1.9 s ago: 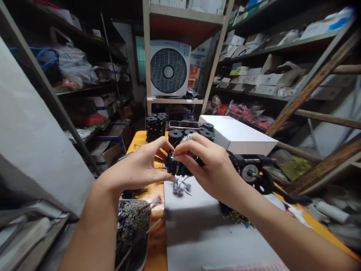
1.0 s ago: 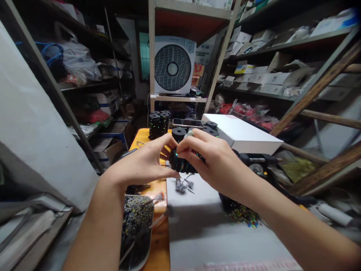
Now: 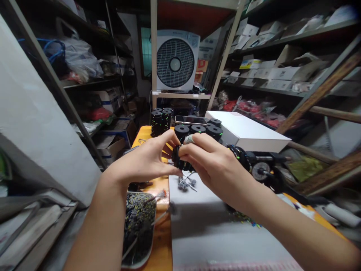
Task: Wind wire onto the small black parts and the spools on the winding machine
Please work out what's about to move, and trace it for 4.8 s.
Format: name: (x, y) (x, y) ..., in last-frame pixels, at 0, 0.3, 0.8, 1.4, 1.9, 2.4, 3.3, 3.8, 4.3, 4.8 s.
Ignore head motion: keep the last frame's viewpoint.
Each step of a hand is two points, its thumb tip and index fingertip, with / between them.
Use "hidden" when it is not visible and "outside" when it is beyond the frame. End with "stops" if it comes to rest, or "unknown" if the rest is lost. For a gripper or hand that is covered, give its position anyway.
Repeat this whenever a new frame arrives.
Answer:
stack of black wound spools: (204, 157) (206, 159) (210, 157) (212, 157) (212, 158) (214, 158) (207, 156) stops
left hand: (183, 172)/(181, 153) (182, 172)/(181, 152) (184, 172)/(188, 150) (187, 169)/(186, 150) (187, 169)/(186, 150) (187, 168)/(187, 150) (186, 169)/(186, 147) (186, 167)/(187, 147) (184, 166)/(186, 147) (201, 175)/(220, 150)
right hand: (187, 157)/(183, 163) (191, 164)/(180, 169) (254, 203)/(245, 199) (244, 216)/(239, 222) (261, 199)/(258, 196) (208, 154)/(202, 156) (202, 159)/(189, 163) (198, 168)/(190, 176) (197, 186)/(185, 177) (291, 240)/(265, 218)

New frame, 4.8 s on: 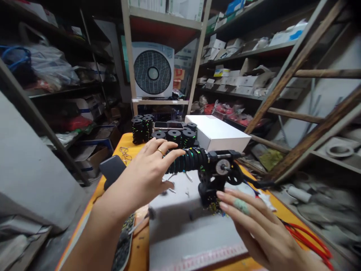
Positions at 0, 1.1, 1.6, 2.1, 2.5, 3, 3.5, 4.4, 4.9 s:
stack of black wound spools: (176, 160) (179, 160) (189, 159) (182, 160) stops
left hand: (171, 178)/(184, 154) (180, 155)/(178, 151) (182, 163)/(202, 152) (183, 164)/(200, 151) (186, 173)/(197, 147) (182, 177)/(189, 152) (179, 169)/(184, 149) (185, 169)/(184, 153) (184, 170)/(183, 154)
right hand: (241, 222)/(219, 208) (210, 211)/(206, 216) (211, 214)/(208, 218) (228, 216)/(228, 222) (234, 218)/(230, 215) (239, 217)/(235, 215) (237, 196)/(237, 191) (204, 155)/(198, 157) (196, 155)/(189, 158)

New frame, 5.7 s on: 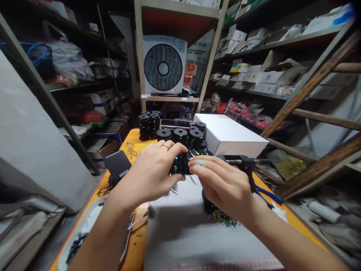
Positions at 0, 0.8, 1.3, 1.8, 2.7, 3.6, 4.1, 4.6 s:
stack of black wound spools: (180, 163) (182, 162) (183, 162) (182, 161) (187, 158) (187, 158) (185, 158) (184, 159)
left hand: (182, 172)/(187, 154) (184, 174)/(189, 150) (205, 176)/(212, 153) (205, 172)/(213, 157) (212, 171)/(213, 152) (213, 172)/(211, 153) (211, 171)/(211, 152) (211, 169)/(212, 153)
right hand: (201, 173)/(190, 173) (225, 216)/(215, 213) (223, 221)/(221, 224) (241, 208)/(236, 212) (234, 158)/(224, 160) (231, 168)/(221, 170) (231, 165)/(226, 169) (230, 173)/(221, 177)

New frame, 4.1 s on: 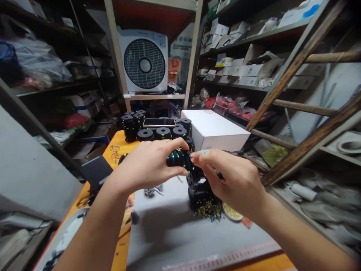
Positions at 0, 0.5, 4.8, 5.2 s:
stack of black wound spools: (161, 160) (160, 161) (151, 167) (151, 166)
left hand: (186, 170)/(187, 151) (186, 168)/(187, 151) (80, 169)/(82, 160) (99, 177)/(103, 170)
right hand: (204, 163)/(198, 167) (202, 172)/(195, 177) unknown

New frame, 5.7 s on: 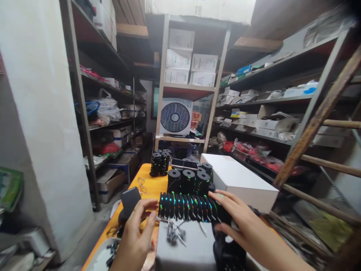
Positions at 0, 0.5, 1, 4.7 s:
stack of black wound spools: (188, 207) (107, 201) (115, 155) (158, 160)
left hand: (156, 211)/(158, 204) (71, 215)/(70, 202) (96, 153)/(104, 137) (160, 166)/(160, 163)
right hand: (221, 220)/(211, 194) (138, 213)/(134, 188) (122, 174)/(133, 157) (186, 221)/(181, 217)

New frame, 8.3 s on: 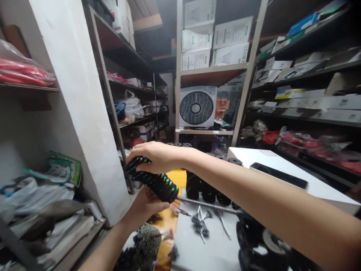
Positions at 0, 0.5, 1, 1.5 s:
stack of black wound spools: (152, 179) (157, 188) (184, 203) (196, 205)
right hand: (139, 168)/(129, 164) (140, 179)/(132, 176) (153, 207)/(151, 200) (166, 208)/(163, 202)

